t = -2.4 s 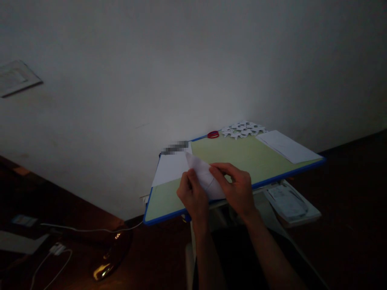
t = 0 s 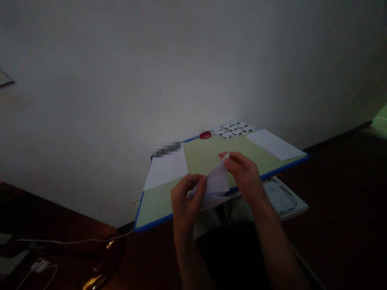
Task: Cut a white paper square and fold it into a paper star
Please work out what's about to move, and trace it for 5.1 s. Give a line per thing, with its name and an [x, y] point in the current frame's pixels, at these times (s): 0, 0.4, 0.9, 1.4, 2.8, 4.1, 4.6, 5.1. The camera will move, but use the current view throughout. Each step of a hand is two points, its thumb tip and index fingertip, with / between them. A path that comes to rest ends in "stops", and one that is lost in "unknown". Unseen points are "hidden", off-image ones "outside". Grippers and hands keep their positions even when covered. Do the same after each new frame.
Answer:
folded white paper: [216, 182] [214, 191] [221, 192] [230, 185] [218, 177] [207, 180] [203, 177] [213, 168]
left hand: [204, 180]/[205, 183] [207, 181]/[209, 182] [207, 190]/[209, 196] [207, 198]/[208, 203] [208, 183]/[201, 168] [204, 173]/[205, 179] [180, 175]/[201, 178] [206, 174]/[207, 174]
right hand: [225, 159]/[223, 157] [211, 178]/[212, 179] [218, 174]/[220, 175] [236, 161]/[237, 163] [226, 181]/[227, 150] [211, 171]/[222, 144] [205, 182]/[201, 169] [211, 171]/[217, 148]

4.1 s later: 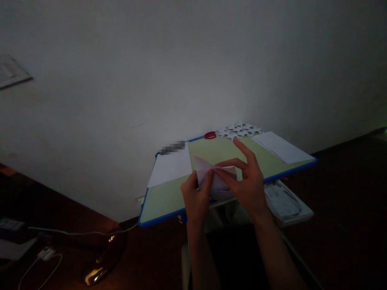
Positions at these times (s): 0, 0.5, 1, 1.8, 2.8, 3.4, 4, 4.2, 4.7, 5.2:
folded white paper: [214, 178] [210, 175] [220, 167] [221, 184] [222, 190] [218, 194] [217, 194] [218, 193] [217, 188] [213, 184]
left hand: [211, 171]/[212, 178] [188, 172]/[207, 176] [214, 172]/[214, 172] [215, 180]/[213, 171] [221, 185]/[220, 180] [206, 177]/[205, 176] [201, 175]/[200, 174] [202, 174]/[200, 171] stops
right hand: [218, 169]/[231, 143] [213, 180]/[209, 167] [219, 169]/[225, 147] [229, 184]/[233, 177] [224, 196]/[224, 193] [231, 202]/[220, 202] [229, 204]/[222, 199] [230, 209]/[227, 203] [229, 205]/[227, 205] [222, 188]/[224, 188]

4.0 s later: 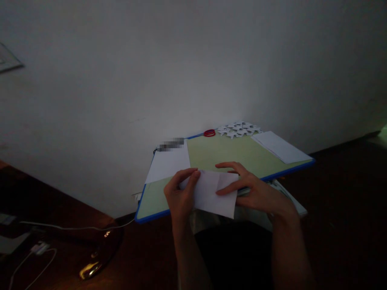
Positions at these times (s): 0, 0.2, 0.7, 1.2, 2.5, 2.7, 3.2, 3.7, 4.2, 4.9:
folded white paper: [213, 192] [213, 192] [213, 186] [209, 181] [221, 184] [219, 180] [220, 182] [219, 181] [221, 179] [218, 182]
left hand: [197, 172]/[196, 172] [198, 171]/[196, 168] [197, 170]/[196, 169] [199, 171]/[196, 168] [214, 176]/[211, 173] [210, 175]/[206, 173] [214, 178]/[211, 175] [214, 177]/[212, 174] [210, 175]/[210, 174] [207, 176]/[206, 175]
right hand: [225, 202]/[218, 197] [225, 207]/[223, 202] [225, 204]/[223, 204] [218, 186]/[221, 186] [217, 171]/[219, 169] [222, 172]/[226, 161] [222, 172]/[227, 171] [223, 170]/[228, 170] [223, 170]/[234, 145] [235, 175]/[240, 167]

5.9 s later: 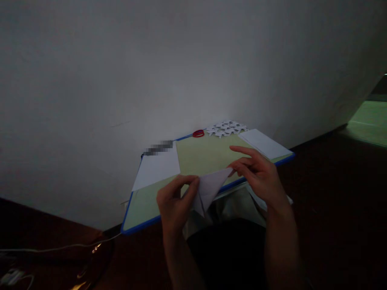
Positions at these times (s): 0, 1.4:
folded white paper: [209, 188] [218, 187]
left hand: [197, 182]/[196, 181] [207, 179]/[207, 182]
right hand: [232, 163]/[230, 148] [220, 159]/[218, 159]

